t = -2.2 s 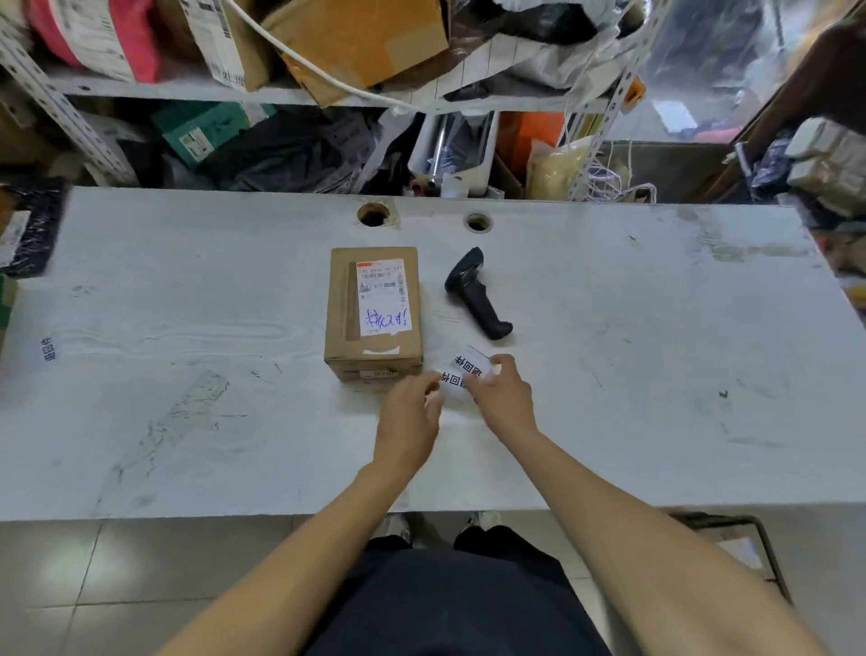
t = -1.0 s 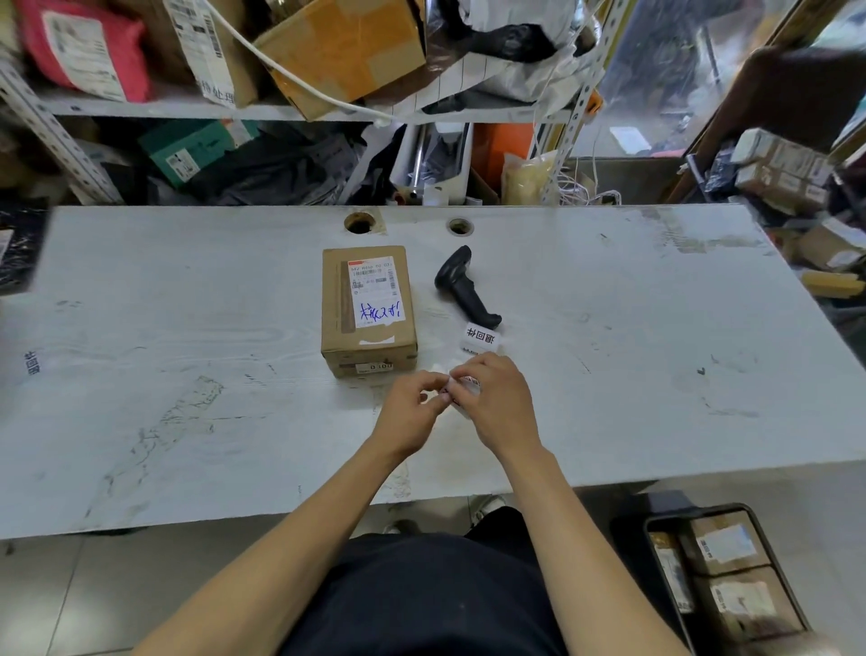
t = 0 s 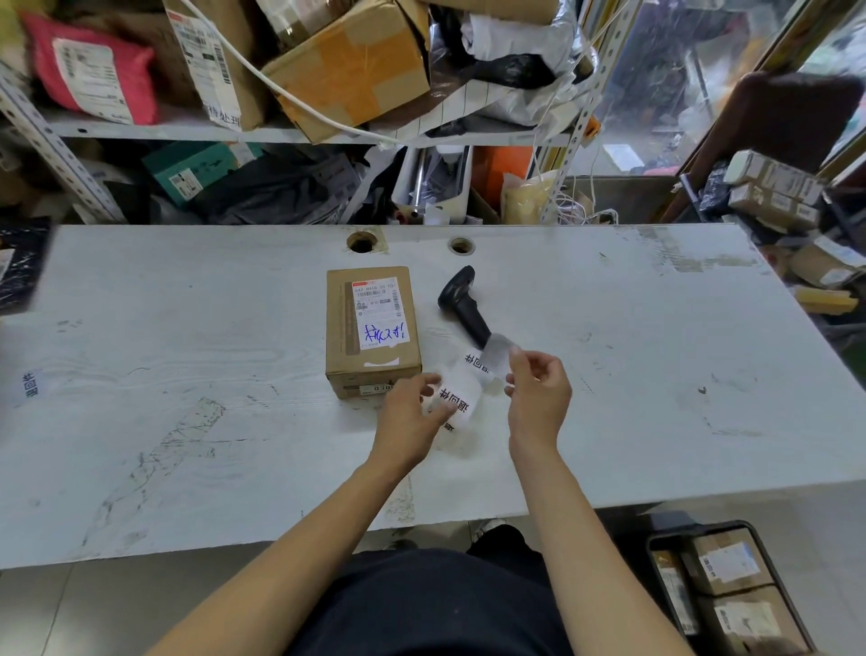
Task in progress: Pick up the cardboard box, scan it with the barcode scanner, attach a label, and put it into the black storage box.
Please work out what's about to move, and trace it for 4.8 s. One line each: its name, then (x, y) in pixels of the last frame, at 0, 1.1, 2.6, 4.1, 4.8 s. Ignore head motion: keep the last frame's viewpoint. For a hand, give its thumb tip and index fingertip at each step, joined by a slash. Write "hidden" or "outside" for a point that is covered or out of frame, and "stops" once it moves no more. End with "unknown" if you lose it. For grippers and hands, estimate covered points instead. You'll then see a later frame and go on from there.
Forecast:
cardboard box with blue handwriting: (372, 330) (372, 330) (372, 330) (400, 260) outside
white return sticker: (498, 354) (381, 325) (379, 354) (401, 292) outside
left hand: (452, 400)/(443, 378) (382, 341)/(387, 328) (365, 339)/(353, 338) (402, 315)/(358, 218) outside
right hand: (517, 347)/(519, 358) (386, 345)/(389, 350) (379, 341)/(414, 345) (408, 325)/(436, 232) (842, 434)/outside

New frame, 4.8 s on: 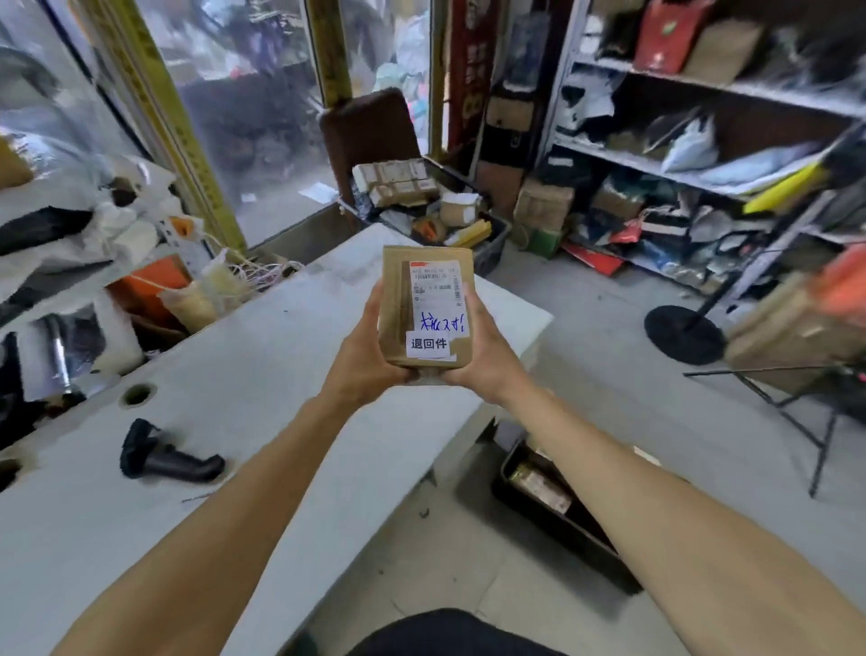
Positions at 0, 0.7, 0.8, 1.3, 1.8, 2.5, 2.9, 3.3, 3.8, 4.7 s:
cardboard box with blue handwriting: (428, 308) (683, 334) (673, 341) (633, 398) (603, 444) (605, 452) stops
white return sticker: (428, 344) (681, 354) (671, 358) (630, 412) (599, 457) (609, 460) (609, 460) (609, 460) hidden hidden
left hand: (433, 371)/(389, 276) (665, 375)/(659, 296) (655, 375)/(652, 304) (625, 425)/(623, 367) (591, 465)/(595, 423) (651, 418)/(654, 378) (678, 355)/(667, 299) (496, 324)/(458, 252) outside unknown
right hand: (426, 370)/(465, 278) (669, 386)/(729, 321) (660, 387)/(721, 326) (623, 429)/(665, 392) (596, 472)/(623, 439) (667, 422)/(685, 390) (692, 353)/(700, 306) (511, 313)/(505, 249) outside unknown

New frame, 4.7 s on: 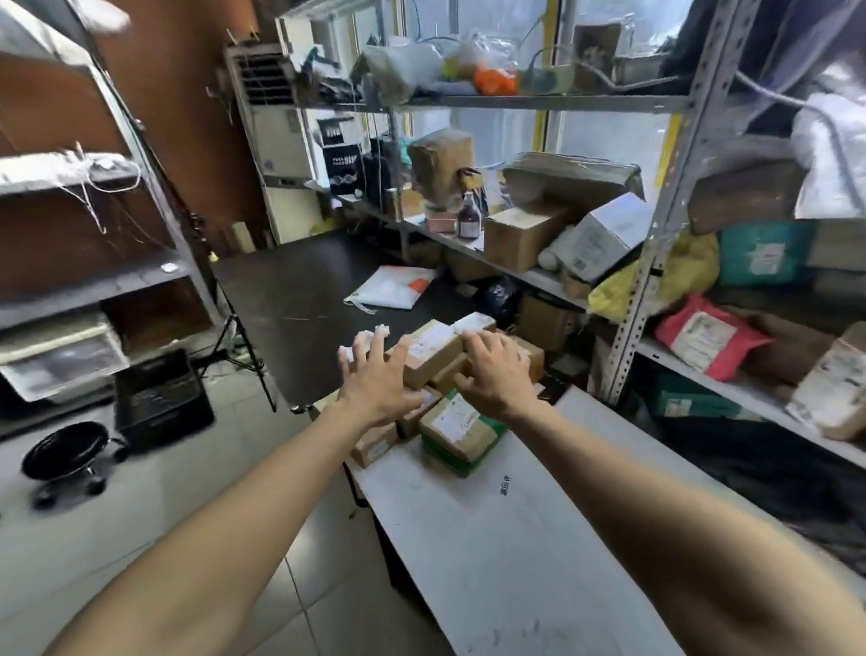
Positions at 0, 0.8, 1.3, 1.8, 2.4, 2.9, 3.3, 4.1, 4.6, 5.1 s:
narrow cardboard box with white shipping label: (429, 352) (429, 352) (420, 349) (444, 328) (576, 506) outside outside outside outside outside
left hand: (429, 390)/(404, 329) (439, 316)/(435, 280) (429, 343)/(435, 317) (447, 325)/(457, 289) (599, 489)/(620, 430) (865, 650)/(822, 576) outside outside outside outside
right hand: (453, 374)/(463, 331) (453, 303)/(472, 278) (428, 336)/(448, 324) (425, 325)/(475, 307) (550, 488)/(659, 482) outside outside outside outside outside

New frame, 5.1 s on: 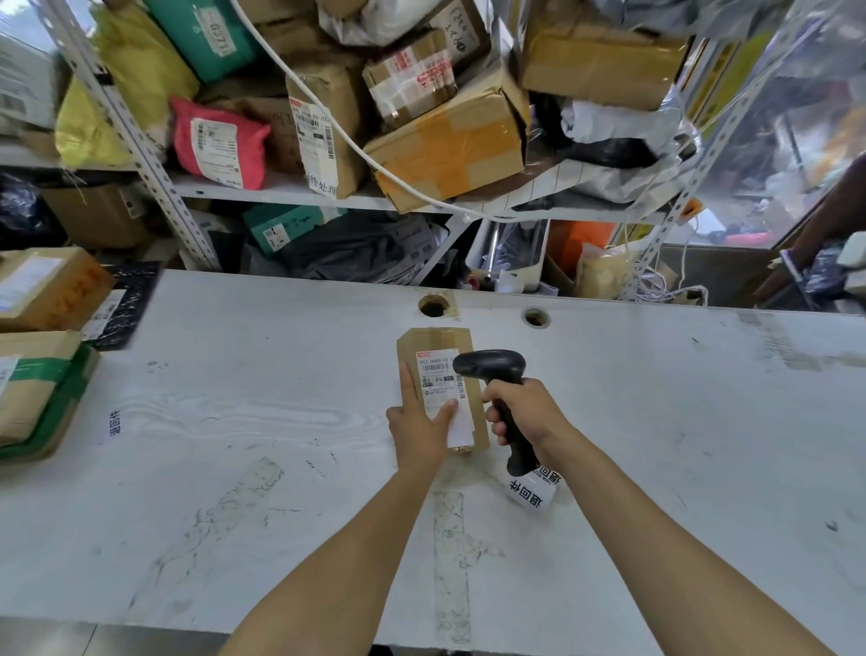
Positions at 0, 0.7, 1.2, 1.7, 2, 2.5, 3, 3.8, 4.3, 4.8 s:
narrow cardboard box with white shipping label: (442, 390) (445, 388) (445, 389) (447, 390) (447, 389) (432, 419) (432, 429) stops
black barcode scanner: (503, 399) (511, 404) (526, 404) (571, 411) (524, 413) (545, 407) (559, 401) (572, 420) stops
strip of white printed labels: (533, 488) (533, 488) (533, 488) (533, 488) (533, 488) (533, 488) (533, 488) (530, 485) (544, 480) (548, 497)
left hand: (451, 396)/(400, 364) (455, 394)/(404, 360) (456, 395)/(405, 362) (459, 398)/(406, 364) (459, 399)/(406, 365) (445, 424)/(415, 393) (432, 435)/(386, 379) (524, 485)/(510, 469) (520, 486)/(528, 468) (531, 499)/(538, 463)
right hand: (485, 399)/(487, 401) (491, 402)/(496, 406) (506, 404)/(514, 408) (549, 407)/(554, 415) (502, 412)/(512, 417) (523, 410)/(531, 407) (565, 433)/(570, 403) (535, 491)/(538, 481) (547, 480)/(546, 461) (540, 486)/(543, 489)

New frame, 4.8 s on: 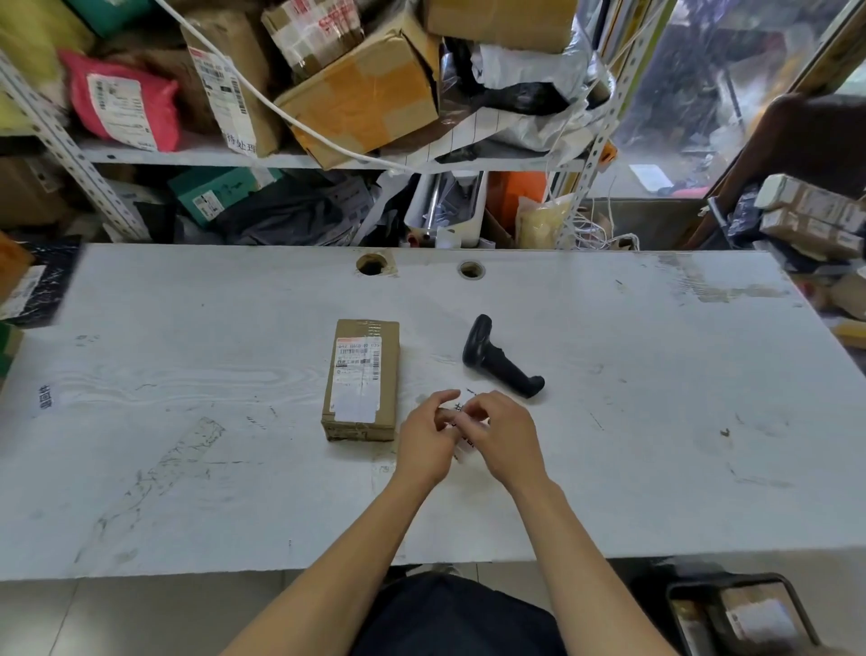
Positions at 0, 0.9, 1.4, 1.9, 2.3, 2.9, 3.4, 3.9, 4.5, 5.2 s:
narrow cardboard box with white shipping label: (361, 379) (361, 379) (361, 379) (361, 379) (361, 379) (361, 379) (361, 361) (418, 318) outside outside
white return sticker: hidden (502, 365) (420, 378) (347, 366) (357, 405) (351, 416) (354, 400) (414, 358) outside outside
left hand: (452, 428)/(458, 396) (440, 420)/(442, 380) (412, 366)/(411, 369) (329, 360)/(330, 359) (341, 398)/(337, 401) (337, 401)/(308, 394) (356, 416)/(346, 331) (418, 372)/(399, 280) (863, 523)/outside outside
right hand: (458, 414)/(462, 417) (517, 351)/(520, 360) (423, 361)/(446, 378) (359, 357)/(359, 363) (369, 400)/(372, 401) (370, 404)/(385, 409) (374, 432)/(360, 341) (406, 377)/(434, 292) (838, 514)/outside outside

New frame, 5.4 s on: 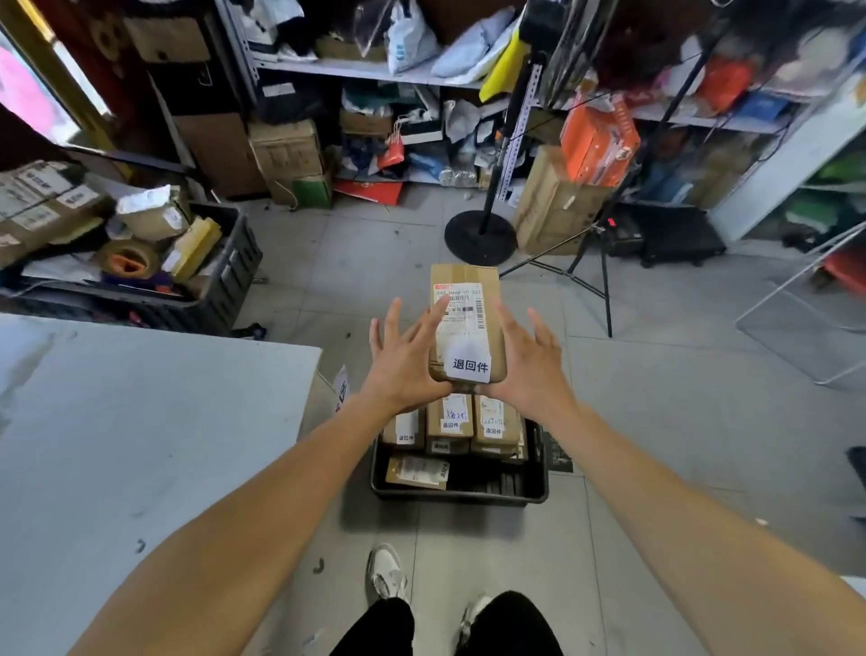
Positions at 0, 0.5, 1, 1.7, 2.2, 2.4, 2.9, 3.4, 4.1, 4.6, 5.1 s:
narrow cardboard box with white shipping label: (467, 325) (447, 314) (409, 295) (487, 408) (502, 450) (492, 460) (484, 470) (479, 469) (478, 473) (497, 475) (497, 475)
white return sticker: (470, 365) (463, 347) (437, 321) (519, 414) (524, 450) (512, 460) (498, 469) (495, 467) (492, 471) (513, 476) (513, 476)
left hand: (462, 381)/(441, 293) (460, 365)/(417, 296) (439, 334)/(375, 288) (536, 415)/(472, 423) (532, 461)/(492, 461) (518, 463)/(481, 473) (501, 472)/(470, 482) (498, 472)/(467, 480) (497, 475)/(467, 482) (501, 478)/(471, 477) (496, 478)/(464, 473)
right hand: (465, 385)/(500, 297) (464, 363)/(462, 283) (444, 331)/(414, 259) (532, 416)/(473, 379) (534, 453)/(490, 428) (519, 463)/(482, 442) (501, 472)/(472, 457) stops

